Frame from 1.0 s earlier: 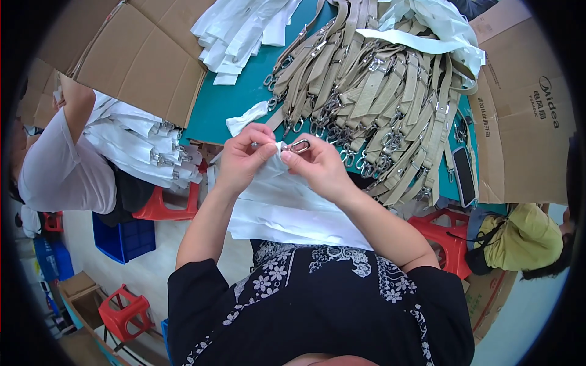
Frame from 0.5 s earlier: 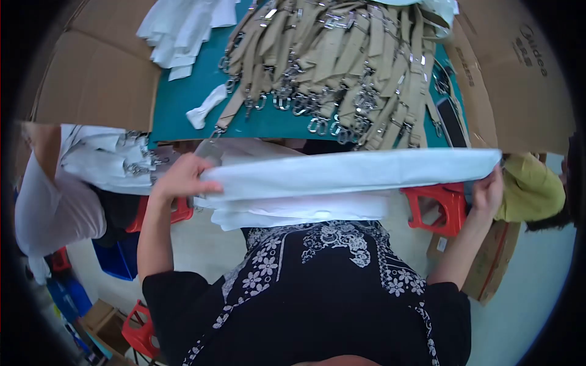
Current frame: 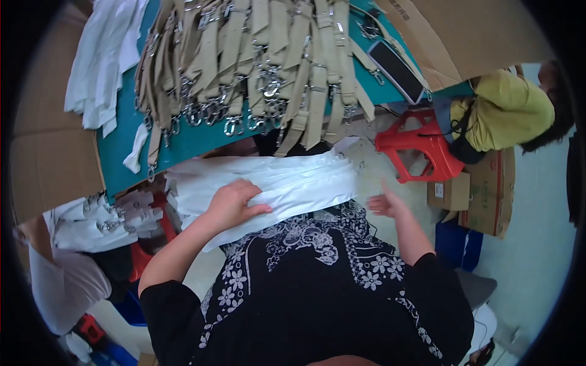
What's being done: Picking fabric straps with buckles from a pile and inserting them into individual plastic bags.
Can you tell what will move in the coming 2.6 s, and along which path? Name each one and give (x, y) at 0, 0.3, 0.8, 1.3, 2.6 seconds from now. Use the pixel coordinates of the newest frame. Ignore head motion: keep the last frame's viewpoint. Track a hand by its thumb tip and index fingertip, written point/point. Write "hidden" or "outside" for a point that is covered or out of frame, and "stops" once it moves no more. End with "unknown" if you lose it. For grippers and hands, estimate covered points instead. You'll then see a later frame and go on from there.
bundle of white sleeved straps: (267, 186) (278, 194) (297, 186) (343, 216) (109, 41)
left hand: (266, 212)/(257, 196) (241, 204)/(234, 168) (234, 235)/(238, 196) (237, 251)/(245, 216) (88, 52)/(67, 44)
right hand: (384, 178)/(371, 198) (355, 160)/(331, 164) (370, 142)/(352, 120) (437, 210)/(431, 175) outside

